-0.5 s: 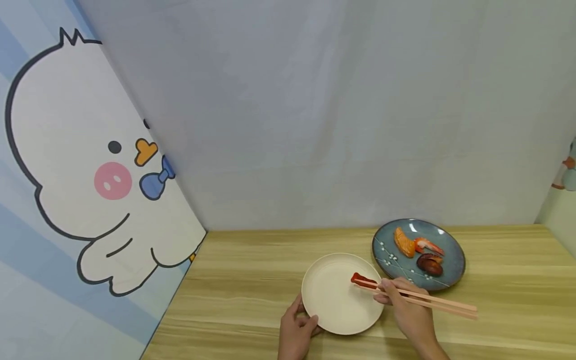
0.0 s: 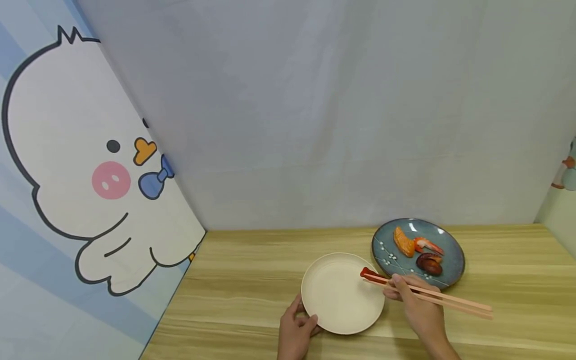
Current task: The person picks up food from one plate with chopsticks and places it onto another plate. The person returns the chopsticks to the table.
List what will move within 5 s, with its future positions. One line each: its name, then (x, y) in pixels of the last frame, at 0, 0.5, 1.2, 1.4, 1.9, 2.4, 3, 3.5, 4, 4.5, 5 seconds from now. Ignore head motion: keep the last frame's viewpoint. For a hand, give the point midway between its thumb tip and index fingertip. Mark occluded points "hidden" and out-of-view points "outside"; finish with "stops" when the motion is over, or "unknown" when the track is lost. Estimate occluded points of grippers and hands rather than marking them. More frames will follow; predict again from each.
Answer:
dark red meat strip: (372, 275) (379, 272) (391, 267) (393, 265) (397, 263) (400, 260) (407, 263) (413, 265) (417, 268) stops
pair of wooden chopsticks: (427, 295) (434, 292) (446, 288) (448, 286) (452, 285) (454, 281) (460, 283) (465, 285) (469, 285) (472, 283) (473, 280)
right hand: (382, 271) (388, 267) (399, 262) (401, 261) (406, 258) (408, 256) (413, 257) (417, 258) (421, 259) (423, 258) (425, 255)

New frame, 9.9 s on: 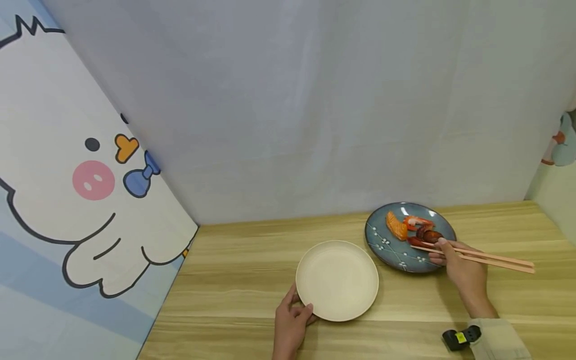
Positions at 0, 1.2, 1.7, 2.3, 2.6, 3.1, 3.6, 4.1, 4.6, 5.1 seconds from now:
pair of wooden chopsticks: (472, 256) (469, 256) (471, 259) (475, 264) (471, 268) (459, 278) (454, 283) (449, 283) (441, 284) (436, 290)
right hand: (424, 235) (425, 235) (425, 237) (423, 240) (420, 244) (408, 254) (403, 261) (399, 266) (395, 272) (394, 281)

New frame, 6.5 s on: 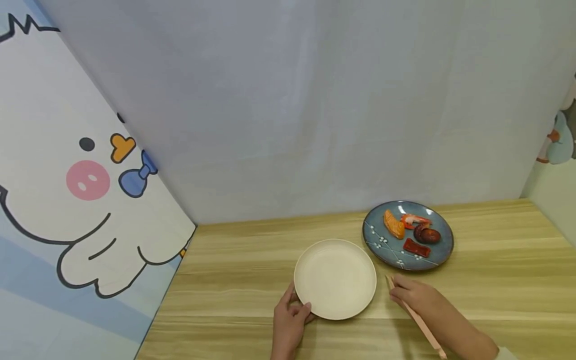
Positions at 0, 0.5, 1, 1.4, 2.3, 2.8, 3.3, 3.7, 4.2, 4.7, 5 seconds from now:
pair of wooden chopsticks: (415, 316) (413, 318) (411, 317) (410, 317) (404, 316) (401, 316) stops
right hand: (382, 294) (381, 294) (385, 296) (386, 299) (386, 303) (386, 304) (384, 304) stops

